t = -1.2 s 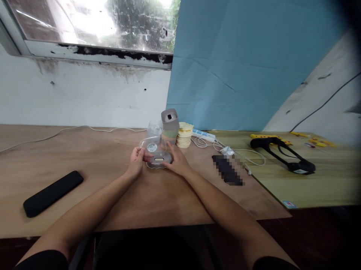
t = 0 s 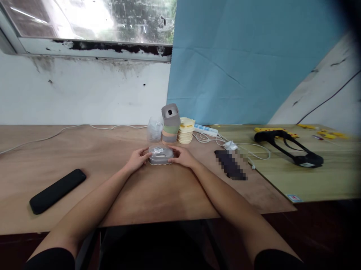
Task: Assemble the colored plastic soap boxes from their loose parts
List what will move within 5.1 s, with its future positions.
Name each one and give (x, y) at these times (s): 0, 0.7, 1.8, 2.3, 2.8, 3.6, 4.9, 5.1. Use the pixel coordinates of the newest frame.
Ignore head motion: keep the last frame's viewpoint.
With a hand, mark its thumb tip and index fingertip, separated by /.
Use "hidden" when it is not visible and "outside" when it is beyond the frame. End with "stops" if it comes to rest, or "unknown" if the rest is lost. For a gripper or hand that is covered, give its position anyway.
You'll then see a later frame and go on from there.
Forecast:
grey soap box with cream insert: (160, 157) (161, 158) (149, 155) (143, 149) (140, 145) (135, 135) stops
clear plastic lid: (160, 152) (161, 153) (148, 151) (143, 145) (140, 141) (135, 133) stops
cream soap tray: (187, 121) (187, 121) (187, 121) (187, 121) (187, 121) (186, 122) (158, 147) (160, 150)
left hand: (152, 154)/(150, 148) (151, 155)/(151, 149) (158, 165)/(161, 157) (146, 157)/(152, 149) (142, 154)/(146, 145) (141, 148)/(137, 136) (151, 153)/(145, 137) (148, 152)/(146, 151)
right hand: (168, 161)/(168, 146) (168, 162)/(169, 147) (162, 162)/(159, 154) (167, 159)/(164, 151) (168, 156)/(166, 150) (187, 126)/(190, 120) (171, 154)/(170, 151) (174, 147)/(171, 148)

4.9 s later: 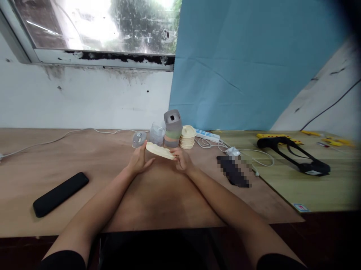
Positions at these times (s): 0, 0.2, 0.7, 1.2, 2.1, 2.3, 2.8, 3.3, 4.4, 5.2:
cream soap tray: (160, 151) (162, 154) (163, 166) (163, 165) (164, 168) (164, 168) (164, 168) (166, 172) hidden hidden
grey slotted soap box shell: (173, 118) (173, 118) (173, 118) (172, 117) (161, 143) (164, 147) (165, 156) (164, 162) stops
left hand: (153, 157)/(147, 141) (150, 156)/(148, 155) (153, 161)/(153, 155) (154, 160)/(153, 161) (154, 159)/(147, 141) (154, 161)/(146, 140) (157, 168)/(155, 146) (157, 172)/(157, 153) (159, 136)/(157, 128) (157, 136)/(153, 134)
right hand: (173, 159)/(172, 156) (176, 152)/(173, 153) (170, 159)/(171, 162) (179, 123)/(178, 117) (174, 148)/(174, 150) (177, 145)/(174, 147) (179, 145)/(169, 151) (173, 151)/(171, 157) (170, 157)/(170, 159) (170, 158)/(170, 160)

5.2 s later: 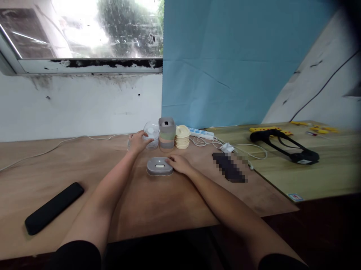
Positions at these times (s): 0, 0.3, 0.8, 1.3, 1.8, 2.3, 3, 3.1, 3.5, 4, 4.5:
clear plastic lid: (151, 132) (150, 131) (139, 128) (154, 154) (158, 159) (159, 162) (159, 161) (158, 161) (158, 161) (159, 160) (154, 160)
left hand: (152, 139)/(148, 137) (153, 137)/(146, 135) (139, 136)/(136, 137) (138, 151)/(141, 161) (147, 156)/(147, 158) (149, 160)/(148, 156) (150, 161)/(149, 156) (149, 161)/(149, 156) (150, 161)/(148, 155) (150, 161)/(149, 155) (144, 157)/(145, 153)
right hand: (167, 159)/(167, 161) (166, 159)/(167, 162) (166, 159)/(167, 162) (163, 165)/(170, 141) (161, 170)/(163, 149) (162, 175)/(160, 154) (161, 174)/(161, 152) (162, 175)/(161, 152) (161, 174)/(161, 152) (161, 172)/(162, 150) (163, 172)/(160, 154)

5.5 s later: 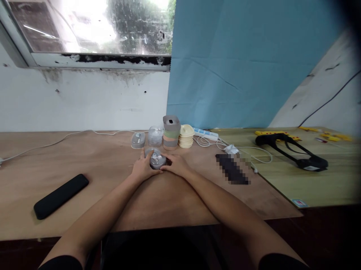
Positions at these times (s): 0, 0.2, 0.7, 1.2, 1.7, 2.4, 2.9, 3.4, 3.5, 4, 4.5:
grey slotted soap box shell: (156, 160) (155, 159) (137, 140) (139, 137) (138, 137) stops
clear plastic lid: (156, 156) (155, 154) (137, 136) (139, 134) (138, 132) stops
cream soap tray: (187, 130) (187, 130) (187, 130) (187, 130) (187, 130) (187, 130) (187, 130) (187, 130) (189, 129) (163, 141) (152, 155)
left hand: (161, 172)/(153, 151) (161, 170)/(153, 149) (142, 149)/(134, 131) (139, 145)/(137, 130) (140, 144)/(132, 128) (142, 142)/(130, 128) (141, 146)/(130, 135) (148, 152)/(141, 139) (148, 152)/(140, 139) (142, 148)/(140, 142) (144, 155)/(145, 141)
right hand: (161, 169)/(161, 154) (162, 166)/(162, 153) (166, 162)/(165, 147) (166, 162)/(164, 151) (166, 161)/(163, 152) (168, 159)/(166, 150) (188, 141)/(193, 135) (185, 138)/(190, 133) (187, 137)/(192, 134) (168, 157)/(172, 148) (161, 170)/(160, 160)

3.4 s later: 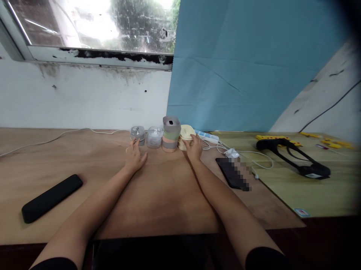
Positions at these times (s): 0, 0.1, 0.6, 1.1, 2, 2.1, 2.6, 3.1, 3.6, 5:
cream soap tray: (187, 132) (189, 131) (163, 143) (150, 157) (161, 169) (161, 170) (161, 170) (161, 175) (161, 175) (157, 167)
grey slotted soap box shell: (171, 123) (171, 123) (171, 123) (171, 123) (171, 123) (171, 123) (169, 115) (162, 154) (164, 155) (176, 145)
left hand: (147, 153)/(139, 139) (146, 153)/(139, 139) (140, 149)/(139, 143) (143, 156)/(143, 142) (149, 164)/(154, 161) (150, 164)/(154, 162) (150, 165)/(154, 162) (150, 164)/(156, 160) (149, 158)/(150, 147) (160, 173)/(156, 156)
right hand: (185, 140)/(191, 135) (187, 140)/(192, 136) (167, 159)/(171, 150) (159, 172)/(158, 162) (171, 128)/(172, 123) (170, 127)/(171, 123) (168, 124)/(167, 126) (174, 158)/(171, 158) (177, 148)/(171, 150) (185, 147)/(176, 152)

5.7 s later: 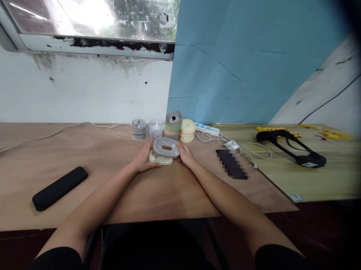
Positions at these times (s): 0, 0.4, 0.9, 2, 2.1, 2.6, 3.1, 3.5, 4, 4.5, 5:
cream soap tray: (161, 158) (163, 164) (165, 165) hidden hidden hidden hidden hidden hidden hidden hidden
grey slotted soap box shell: (166, 148) (163, 154) (162, 155) stops
clear plastic lid: (156, 127) (156, 127) (156, 127) (156, 127) (156, 127) (154, 128) (154, 128) (160, 149) (161, 151) stops
left hand: (160, 166)/(153, 139) (160, 167)/(157, 142) (159, 167)/(158, 146) (159, 166)/(156, 148) (159, 166)/(156, 148) (159, 167)/(156, 148) (159, 167)/(157, 148) (154, 154)/(144, 134) (154, 153)/(151, 140) (157, 163)/(153, 143) (157, 161)/(153, 146)
right hand: (177, 143)/(175, 150) (173, 146)/(172, 153) (171, 147)/(171, 155) (168, 151)/(165, 152) (168, 150)/(166, 150) (157, 131)/(158, 125) (157, 130)/(158, 130) (170, 147)/(172, 150) (171, 148)/(174, 157) (171, 148)/(175, 159) (170, 148)/(175, 160)

